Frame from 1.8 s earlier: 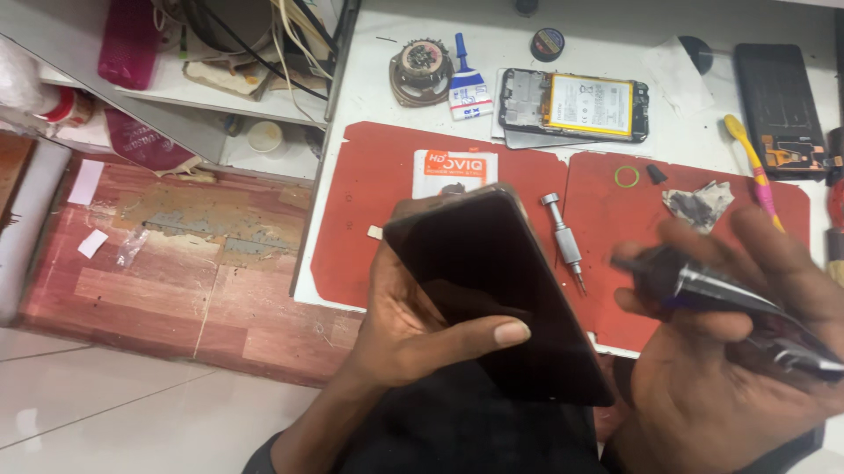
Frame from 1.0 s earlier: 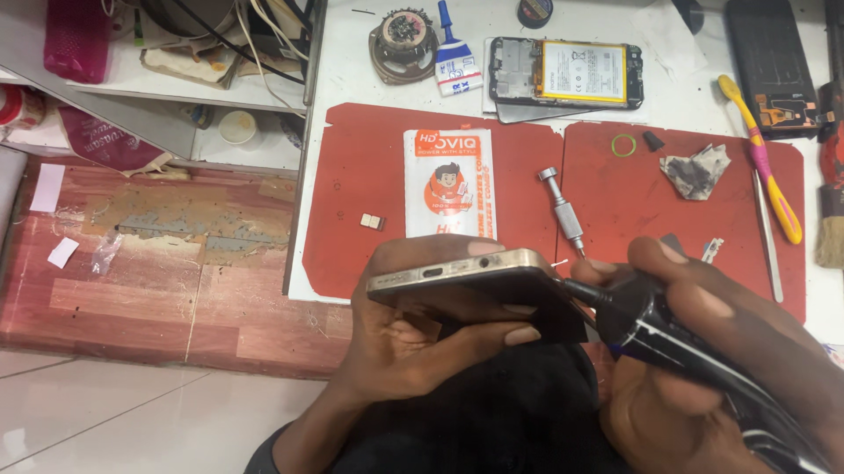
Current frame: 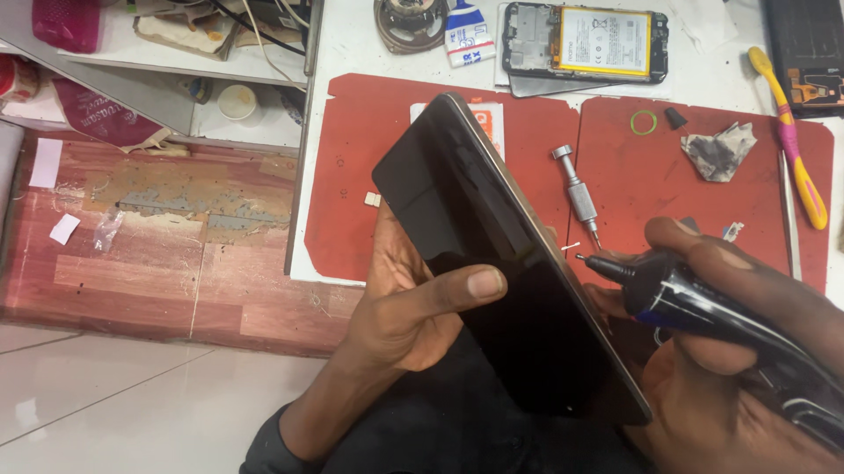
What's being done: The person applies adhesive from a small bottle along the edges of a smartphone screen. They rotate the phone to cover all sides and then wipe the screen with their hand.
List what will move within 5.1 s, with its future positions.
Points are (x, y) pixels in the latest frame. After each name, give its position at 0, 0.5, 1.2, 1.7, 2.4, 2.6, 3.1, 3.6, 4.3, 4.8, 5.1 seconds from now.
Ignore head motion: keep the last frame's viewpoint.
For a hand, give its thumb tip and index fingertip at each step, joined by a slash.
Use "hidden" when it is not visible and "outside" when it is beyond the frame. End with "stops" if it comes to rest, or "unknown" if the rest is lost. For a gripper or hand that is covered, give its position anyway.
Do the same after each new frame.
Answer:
black-screen smartphone with orange back: (508, 257) (504, 272) (494, 280) (489, 283) (494, 267) (489, 295) (501, 310) (507, 256) stops
black adhesive tube with nozzle: (732, 332) (710, 339) (725, 355) (685, 214) (639, 224) (631, 222) (639, 244) (749, 280) (689, 293) stops
left hand: (493, 284)/(448, 145) (518, 307)/(460, 193) (516, 315)/(478, 214) (514, 323)/(498, 235) (514, 303)/(485, 232) (521, 298)/(494, 248) (516, 290)/(494, 259) (520, 293)/(467, 185) (524, 298)/(473, 199) (526, 295)/(476, 204) (530, 293)/(480, 203)
right hand: (715, 275)/(650, 278) (650, 344)/(693, 278) (687, 260)/(629, 271) (653, 259)/(663, 229) (551, 272)/(597, 224) (572, 275)/(590, 236) (635, 274)/(594, 213) (751, 282)/(748, 202) (678, 262)/(687, 241) (680, 266)/(686, 249) (679, 259)/(682, 243)

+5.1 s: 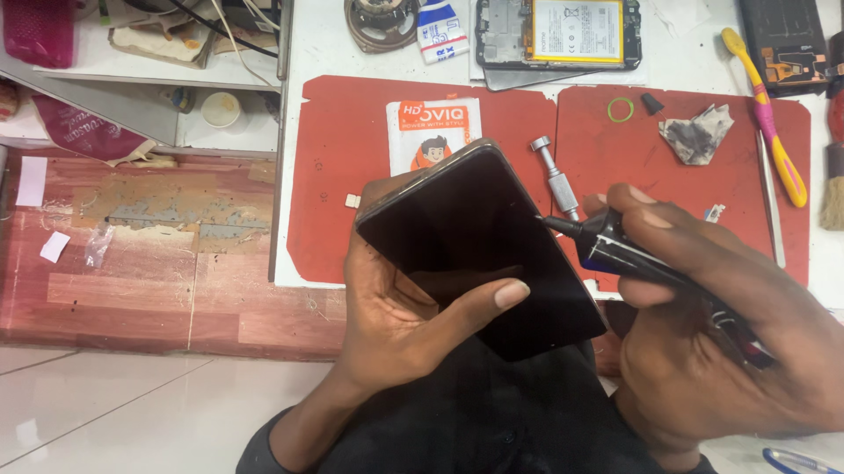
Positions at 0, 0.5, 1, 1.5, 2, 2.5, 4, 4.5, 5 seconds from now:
right hand: (658, 245)/(658, 229) (666, 247)/(662, 215) (643, 274)/(650, 197) (673, 271)/(673, 246) (669, 264)/(676, 226) (659, 257)/(660, 216) (656, 252)/(659, 214) (661, 247)/(661, 209) (644, 255)/(633, 209)

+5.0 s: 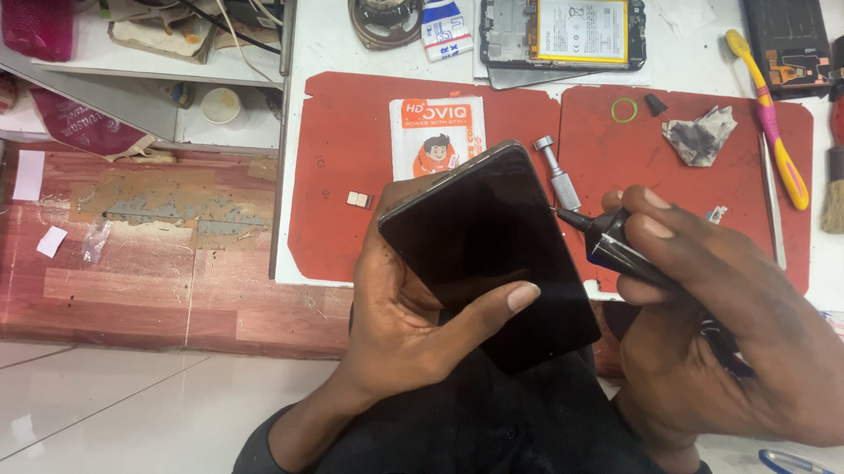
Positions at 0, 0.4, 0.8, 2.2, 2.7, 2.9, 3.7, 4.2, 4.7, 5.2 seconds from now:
black-screen smartphone with orange back: (491, 257) (492, 256) (489, 254) (487, 252) (486, 251) (485, 251) (484, 248) (482, 248) (482, 247) (477, 242)
black adhesive tube with nozzle: (662, 276) (663, 279) (664, 285) (652, 278) (651, 279) (653, 277) (653, 280) (647, 276) (649, 281) (679, 294)
left hand: (518, 291)/(473, 201) (519, 293)/(472, 197) (518, 289)/(469, 193) (514, 287)/(461, 197) (512, 284)/(460, 194) (513, 281)/(460, 192) (508, 281)/(456, 193) (507, 280)/(455, 190) (507, 280)/(455, 190) (495, 265)/(440, 174)
right hand: (648, 256)/(638, 209) (665, 251)/(664, 230) (682, 267)/(671, 235) (654, 239)/(647, 207) (665, 273)/(653, 236) (656, 243)/(642, 203) (652, 258)/(646, 237) (648, 268)/(640, 221) (653, 261)/(645, 227) (677, 282)/(672, 240)

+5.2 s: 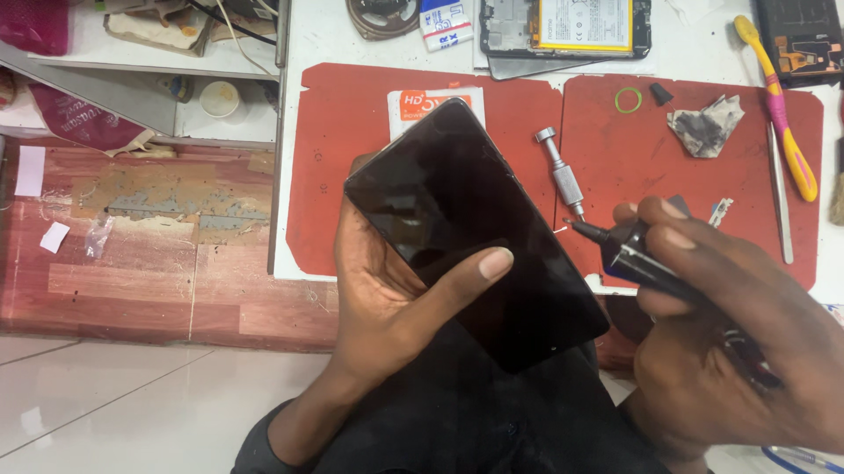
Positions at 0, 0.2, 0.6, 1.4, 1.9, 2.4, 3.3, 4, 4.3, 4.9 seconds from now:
black-screen smartphone with orange back: (476, 237) (472, 234) (475, 236) (477, 236) (478, 238) (478, 237) (439, 209) (439, 214) (441, 216) (428, 223)
black adhesive tube with nozzle: (683, 288) (674, 274) (652, 267) (648, 261) (648, 262) (647, 260) (728, 316) (708, 320) (709, 326) (721, 341)
left hand: (495, 260)/(439, 168) (489, 254)/(429, 160) (495, 261)/(433, 166) (501, 260)/(445, 169) (501, 261)/(445, 171) (499, 260)/(440, 168) (449, 241)/(357, 149) (453, 249)/(364, 170) (457, 249)/(368, 169) (443, 272)/(362, 183)
right hand: (681, 277)/(677, 234) (675, 274)/(664, 232) (666, 269)/(655, 227) (651, 255)/(640, 202) (654, 273)/(641, 210) (627, 262)/(611, 196) (693, 303)/(710, 283) (681, 295)/(687, 288) (677, 307)/(692, 285) (689, 306)/(696, 290)

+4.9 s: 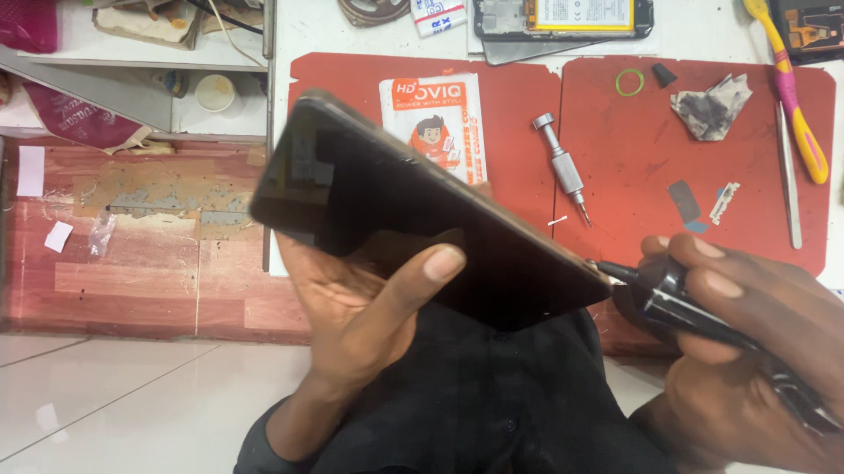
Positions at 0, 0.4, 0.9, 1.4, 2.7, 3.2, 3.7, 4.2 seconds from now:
black-screen smartphone with orange back: (422, 217) (222, 263) (377, 252) (373, 235) (372, 236) (372, 235) (370, 233) (389, 243)
black adhesive tube with nozzle: (725, 332) (827, 265) (724, 366) (710, 360) (704, 369) (708, 371) (703, 368) (690, 369)
left hand: (438, 268)/(353, 177) (239, 315)/(58, 211) (408, 280)/(298, 191) (405, 270)/(280, 188) (407, 274)/(293, 186) (405, 270)/(277, 187) (404, 269)/(271, 184) (416, 279)/(274, 191)
right hand: (693, 296)/(700, 280) (729, 312)/(699, 294) (727, 319)/(679, 292) (660, 328)/(658, 258) (709, 325)/(671, 287) (687, 331)/(674, 270) (679, 337)/(679, 271) (668, 345)/(682, 280)

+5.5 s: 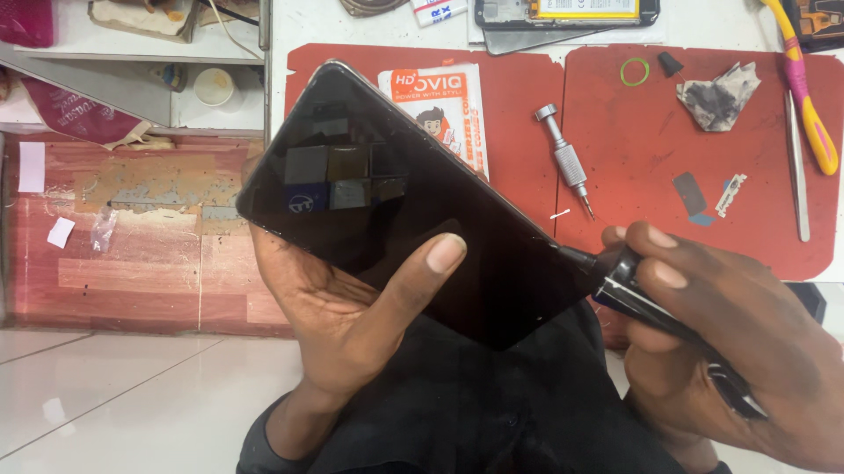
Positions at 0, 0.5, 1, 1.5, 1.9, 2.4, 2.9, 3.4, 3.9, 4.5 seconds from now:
black-screen smartphone with orange back: (415, 207) (417, 206) (429, 208) (429, 208) (433, 210) (437, 213) (444, 217) (415, 196) (411, 194) (423, 200)
black adhesive tube with nozzle: (666, 319) (647, 303) (652, 306) (647, 303) (646, 302) (637, 295) (640, 292) (722, 310) (708, 311) (734, 330)
left hand: (445, 237)/(328, 140) (444, 237)/(332, 139) (461, 234)/(358, 135) (459, 235)/(359, 140) (461, 238)/(365, 142) (466, 242)/(357, 141) (477, 248)/(393, 156) (428, 218)/(334, 140) (416, 219)/(319, 136) (410, 208)/(341, 122)
right hand: (636, 306)/(632, 223) (648, 341)/(657, 268) (643, 334)/(646, 263) (655, 345)/(650, 258) (657, 348)/(647, 257) (597, 302)/(616, 217) (640, 341)/(649, 250) (713, 268)/(727, 255) (690, 290)/(691, 284) (707, 313)/(727, 294)

